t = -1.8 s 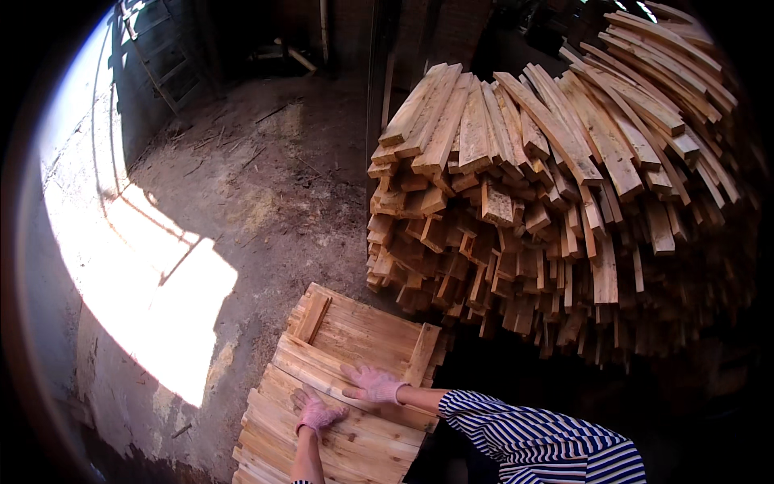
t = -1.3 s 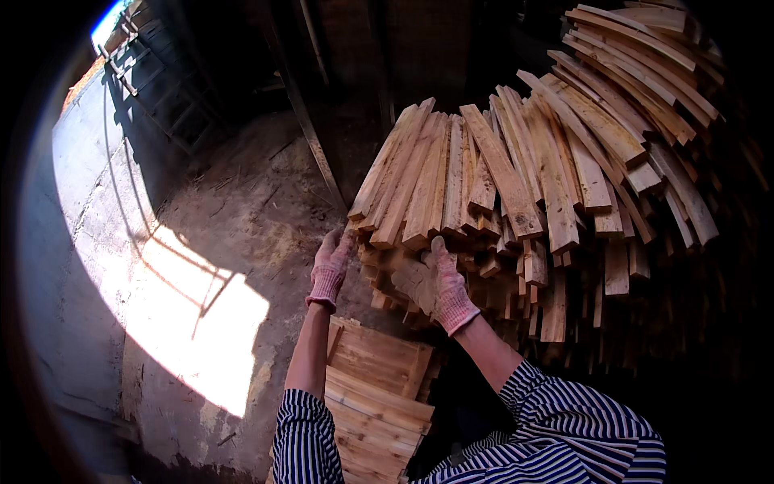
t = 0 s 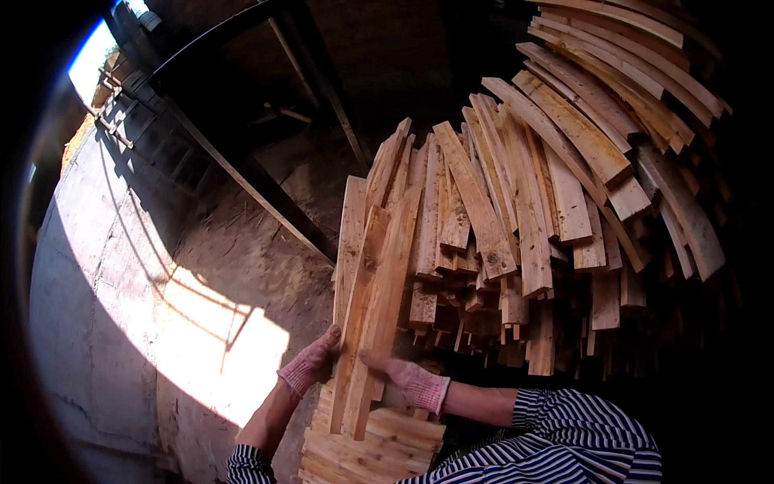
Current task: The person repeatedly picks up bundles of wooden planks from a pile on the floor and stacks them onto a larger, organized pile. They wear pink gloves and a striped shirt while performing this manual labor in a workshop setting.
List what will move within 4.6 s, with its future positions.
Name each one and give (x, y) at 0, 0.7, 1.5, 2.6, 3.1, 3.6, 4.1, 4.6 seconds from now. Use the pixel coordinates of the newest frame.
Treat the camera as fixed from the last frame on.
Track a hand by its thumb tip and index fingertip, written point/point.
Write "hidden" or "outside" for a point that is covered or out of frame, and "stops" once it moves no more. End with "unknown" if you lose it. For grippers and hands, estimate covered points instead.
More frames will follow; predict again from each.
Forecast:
bundle of wooden planks: (369, 296) (365, 348) (305, 463) (368, 425) (355, 421) (383, 397) stops
bundle of narrow wooden planks: hidden hidden (324, 272) (324, 272) (324, 272) (324, 272) (362, 195) (380, 208)
left hand: (343, 333)/(354, 330) (376, 431)/(375, 409) (332, 468)/(332, 458) (345, 432)/(362, 422) (347, 421)/(362, 411) (363, 397)/(352, 402) (332, 257)/(342, 264) (377, 262)/(367, 253)
right hand: (359, 362)/(352, 369) (382, 464)/(400, 422) (365, 481)/(356, 449) (378, 424)/(371, 395) (364, 429)/(357, 408) (380, 402)/(378, 388) (330, 261)/(364, 233) (397, 241)/(400, 231)

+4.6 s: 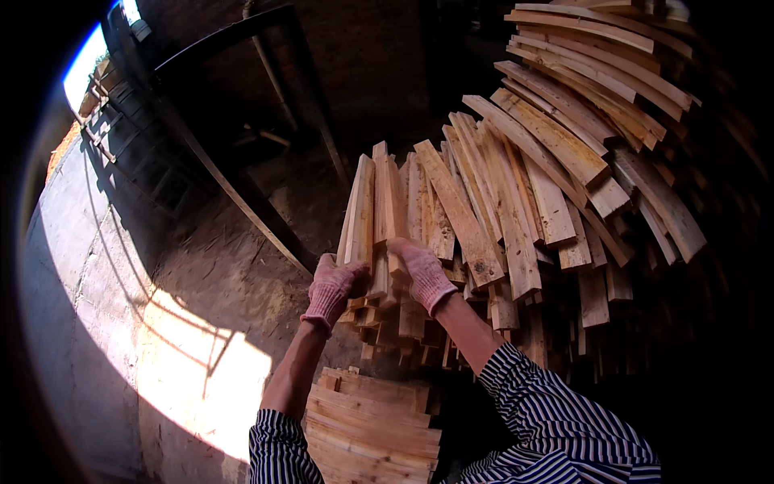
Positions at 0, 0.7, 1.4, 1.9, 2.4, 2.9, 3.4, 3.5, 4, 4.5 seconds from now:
bundle of narrow wooden planks: (369, 218) (344, 411) (347, 450) (377, 449) (384, 448) (376, 410) (375, 420) stops
wide wooden planks: hidden hidden hidden (373, 223) (373, 223) (373, 223) (373, 223) (373, 223) (371, 217) (363, 262)
left hand: (365, 274)/(355, 265) (325, 397)/(347, 386) (329, 456)/(338, 440) (341, 449)/(356, 442) (334, 445)/(357, 432) (388, 429)/(346, 421) (340, 351)/(326, 347) (342, 306)/(328, 296) (386, 237)/(359, 236) (369, 329)/(349, 312)
right hand: (385, 252)/(387, 243) outside/(397, 442) (373, 476)/(362, 444) (370, 412)/(363, 391) (377, 420)/(372, 400) (379, 402)/(369, 384) (386, 407)/(381, 384) (397, 405)/(394, 380) (403, 406)/(402, 383) (385, 378)/(376, 356)

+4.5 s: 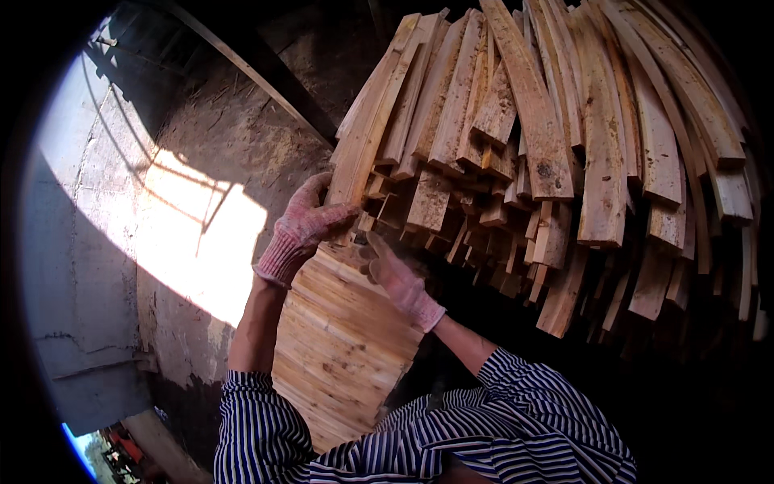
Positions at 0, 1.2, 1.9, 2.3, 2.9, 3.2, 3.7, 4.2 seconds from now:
wide wooden planks: (369, 121) (365, 275) (357, 275) (370, 275) (363, 276) (359, 277) (357, 263) (362, 264)
left hand: (358, 213)/(339, 183) (300, 248)/(287, 247) (301, 239)/(298, 240) (305, 237)/(301, 238) (328, 306)/(292, 318) (330, 267)/(296, 275) (350, 288)/(313, 277) (351, 290)/(315, 279)
right hand: (370, 273)/(365, 241) (342, 252)/(327, 239) (313, 244)/(298, 237) (339, 241)/(327, 225) (371, 338)/(367, 322) (376, 300)/(378, 276) (371, 280)/(377, 256) (374, 280)/(377, 256)

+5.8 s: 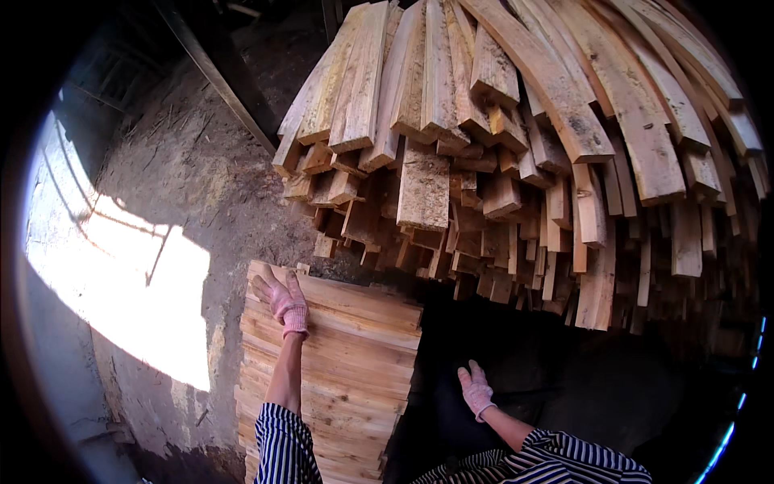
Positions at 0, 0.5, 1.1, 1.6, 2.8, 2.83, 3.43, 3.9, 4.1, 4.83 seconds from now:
pair of wooden planks: (351, 79) (341, 63) (335, 136) (347, 166) (348, 220) (355, 206) (419, 249) (407, 251) (401, 239) (384, 203)
long wooden plank: (544, 70) (544, 70) (544, 70) (544, 70) (546, 64) (496, 95) (486, 304) (473, 314) (472, 298) (480, 255)
left hand: (293, 271)/(267, 261) (378, 117)/(307, 103) (343, 246)/(322, 239) (378, 353)/(358, 324) (350, 291)/(372, 246) (336, 270)/(364, 231) (468, 352)/(482, 326) (443, 351)/(466, 327) (467, 350)/(480, 322) (468, 336)/(474, 304)
right hand: (462, 369)/(473, 359) (426, 368)/(425, 342) (377, 290)/(376, 252) (354, 325)/(373, 258) (517, 244)/(538, 162) (493, 320)/(522, 222) (703, 166)/(705, 154) (710, 181)/(705, 154) unknown

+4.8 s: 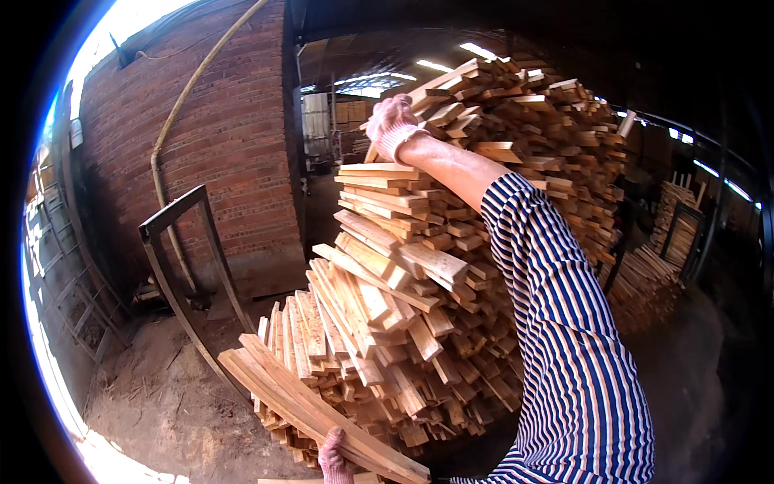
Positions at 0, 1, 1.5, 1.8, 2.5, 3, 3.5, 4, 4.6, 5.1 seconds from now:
pair of wooden planks: (312, 417) outside outside outside hidden hidden hidden outside hidden hidden
long wooden plank: (321, 405) outside outside outside outside outside outside outside outside outside
thick wooden plank: (399, 111) outside outside outside outside outside outside outside outside outside
left hand: (333, 429)/(340, 425) outside outside outside unknown
right hand: (387, 135)/(387, 124) outside outside outside outside outside outside outside outside outside

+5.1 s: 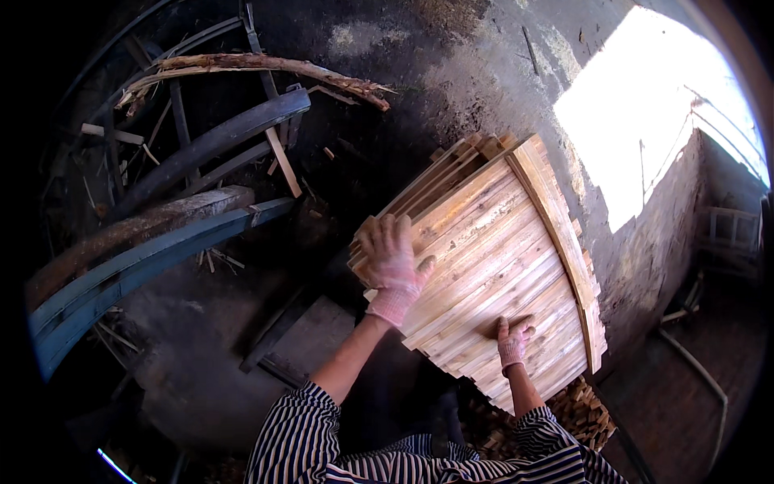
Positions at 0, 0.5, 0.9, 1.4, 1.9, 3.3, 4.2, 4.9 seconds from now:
wide wooden planks: (564, 381) (564, 381) (564, 381) (546, 381) (546, 382) (549, 382) (557, 375) (561, 389)
left hand: (432, 259)/(406, 218) (413, 225)/(400, 198) (391, 188)/(382, 185) (404, 165)/(378, 155) (403, 174)/(384, 178) (564, 326)/(593, 310) (572, 337)/(586, 322) (449, 323)/(435, 295)
right hand: (500, 320)/(534, 316) (494, 317)/(528, 318) (557, 370)/(564, 373) (573, 369)/(563, 364) (574, 368)/(563, 362) (571, 366)/(560, 359) (572, 360)/(562, 359) (550, 359)/(563, 361)

